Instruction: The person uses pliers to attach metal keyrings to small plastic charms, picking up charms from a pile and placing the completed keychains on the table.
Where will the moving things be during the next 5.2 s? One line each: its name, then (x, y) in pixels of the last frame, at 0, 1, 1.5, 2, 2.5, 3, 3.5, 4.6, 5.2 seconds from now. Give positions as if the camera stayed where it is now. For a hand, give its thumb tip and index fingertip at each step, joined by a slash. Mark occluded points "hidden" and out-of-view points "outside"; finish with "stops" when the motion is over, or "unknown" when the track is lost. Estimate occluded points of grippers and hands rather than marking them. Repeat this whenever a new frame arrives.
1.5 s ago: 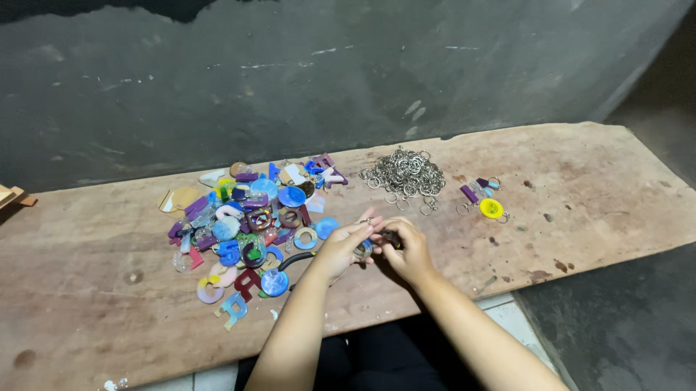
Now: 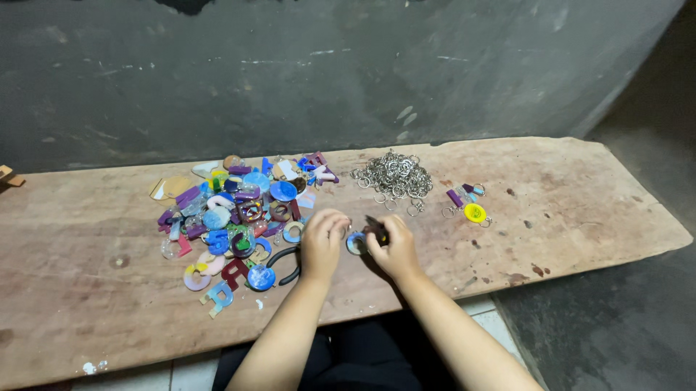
black pliers with yellow bands: (376, 228) (368, 231) (368, 229) (376, 224) (366, 210) (390, 229) (390, 245) (361, 244) (364, 251)
metal keyring with chain: (348, 227) (350, 228) (349, 227) (350, 228) (350, 215) (357, 242) (362, 256) (328, 248) (335, 251)
left hand: (345, 217)/(346, 221) (350, 223)/(349, 218) (346, 222)/(345, 220) (347, 221)/(346, 220) (347, 217)/(350, 215) (350, 234)/(348, 237) (357, 249)/(356, 255) (316, 234)/(325, 236) (323, 234)/(330, 242)
right hand: (371, 231)/(375, 226) (365, 235)/(368, 227) (365, 233)/(369, 227) (367, 226)/(365, 217) (358, 213)/(355, 207) (369, 237)/(367, 229) (367, 252)/(365, 245) (338, 253)/(342, 243) (350, 257)/(357, 247)

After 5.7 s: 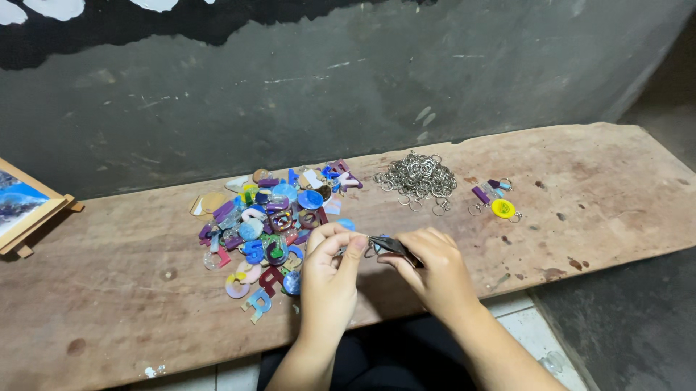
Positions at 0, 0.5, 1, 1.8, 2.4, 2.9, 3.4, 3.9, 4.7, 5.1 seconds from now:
black pliers with yellow bands: hidden hidden hidden hidden (338, 251) (331, 251) (332, 239) (351, 258) (358, 269) (357, 273)
metal keyring with chain: (369, 249) (375, 251) (378, 254) (370, 249) (384, 246) stops
left hand: (361, 240)/(366, 240) (370, 247)/(372, 238) (371, 251)/(370, 240) (363, 243)/(366, 243) (347, 275)/(323, 245) (318, 261)/(316, 259) (351, 263)/(333, 251) (369, 282)/(351, 276) (360, 299)/(352, 291) (364, 307)/(351, 295)
right hand: (381, 260)/(393, 248) (377, 278)/(378, 267) (378, 273)/(378, 262) (377, 265)/(385, 251) (391, 255)/(399, 246) (395, 256)/(400, 249) (395, 257)/(398, 249) (392, 260)/(396, 253) (397, 260)/(400, 252) (402, 260)/(404, 253)

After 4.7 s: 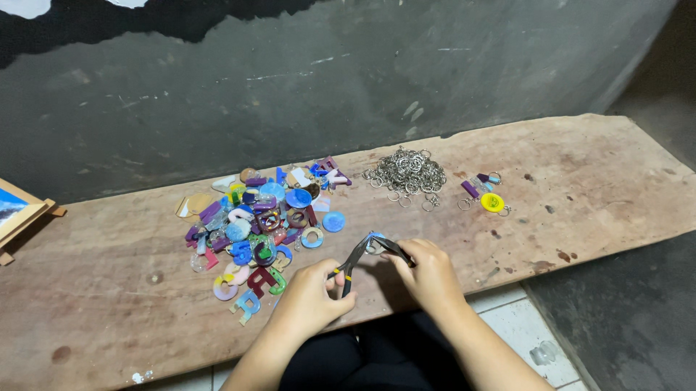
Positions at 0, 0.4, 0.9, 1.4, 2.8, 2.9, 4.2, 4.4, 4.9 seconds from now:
black pliers with yellow bands: (397, 251) (395, 250) (397, 251) (398, 250) (395, 254) (394, 255) (397, 260) stops
black pliers with yellow bands: (348, 267) (347, 271) (348, 274) (347, 273) (344, 276) (344, 277) (342, 279) stops
metal keyring with chain: (371, 245) (371, 247) (372, 250) (374, 252) (369, 258) (370, 258) (366, 262) stops
left hand: (350, 298)/(342, 290) (354, 305)/(341, 294) (354, 307)/(335, 298) (350, 310)/(334, 298) (343, 320)/(329, 300) (342, 319)/(331, 302) (335, 308)/(344, 304) (337, 311)/(347, 306) (337, 313)/(349, 307)
right hand: (386, 257)/(390, 249) (392, 257)/(394, 249) (397, 255)/(401, 249) (396, 251)/(403, 246) (393, 254)/(401, 251) (391, 255)/(400, 251) (381, 271)/(386, 262) (379, 274)/(381, 266) (378, 277)/(384, 272)

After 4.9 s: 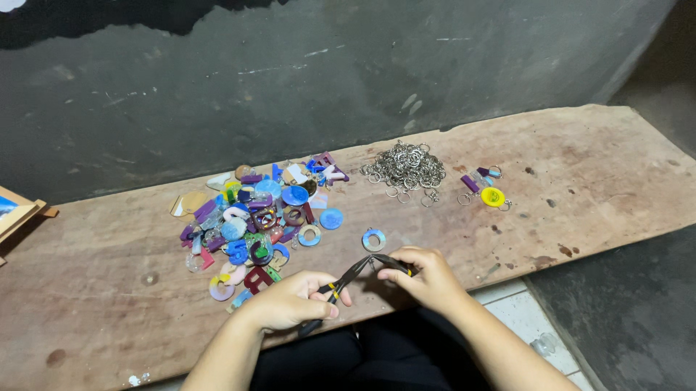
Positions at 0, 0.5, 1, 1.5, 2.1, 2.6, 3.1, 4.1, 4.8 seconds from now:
black pliers with yellow bands: (343, 282) (343, 283) (342, 284) (344, 268) (343, 270) (342, 268) (345, 270) stops
left hand: (336, 314)/(349, 307) (335, 316)/(349, 309) (338, 314)/(350, 307) (334, 284)/(345, 260) (349, 281)/(348, 274) (345, 278)/(344, 269) (345, 280)/(347, 273) (344, 283)/(325, 311) (343, 282)/(344, 300)

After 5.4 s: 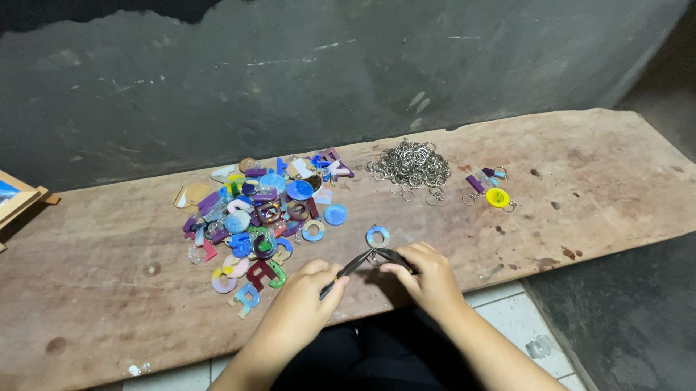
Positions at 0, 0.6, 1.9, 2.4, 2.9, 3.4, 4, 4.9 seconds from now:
left hand: (345, 281)/(345, 278) (346, 282)/(346, 283) (354, 284)/(352, 304) (350, 289)/(363, 303) (348, 286)/(351, 282) (348, 286)/(347, 283) (352, 288)/(349, 273) (337, 283)/(327, 285)
right hand: (382, 269)/(392, 261) (383, 270)/(390, 264) (386, 268)/(396, 263) (384, 267)/(398, 263) (384, 272)/(388, 264) (385, 270)/(393, 265) (385, 268)/(399, 266) (373, 269)/(387, 274)

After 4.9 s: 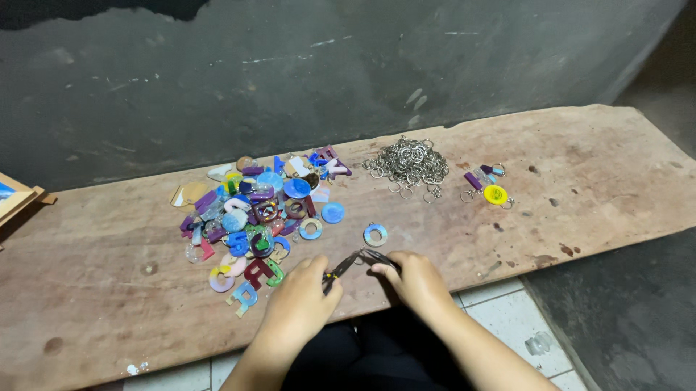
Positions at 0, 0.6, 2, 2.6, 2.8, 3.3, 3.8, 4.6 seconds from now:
black pliers with yellow bands: (384, 260) (404, 257) (419, 256) (417, 260) (414, 262) (408, 267) stops
black pliers with yellow bands: (337, 272) (332, 252) (315, 261) stops
blue ring-shaped charm: (375, 235) (375, 235) (383, 241) (372, 243) (373, 248) (370, 258) (378, 265) (382, 273)
metal keyring with chain: (359, 258) (376, 251) (393, 252) (391, 255) (388, 259) (381, 265) stops
left hand: (335, 281)/(326, 282) (332, 264)/(322, 257) (379, 238)/(381, 233) (374, 247)/(368, 235) (379, 249)/(378, 239) (370, 255)/(369, 246) (373, 257)/(371, 243) (379, 262)/(355, 253)
right hand: (372, 266)/(386, 272) (392, 264)/(392, 261) (406, 266)/(408, 260) (405, 268)/(405, 266) (402, 271)/(403, 270) (394, 275)/(397, 275) (391, 275)/(394, 276) (397, 284)/(398, 284)

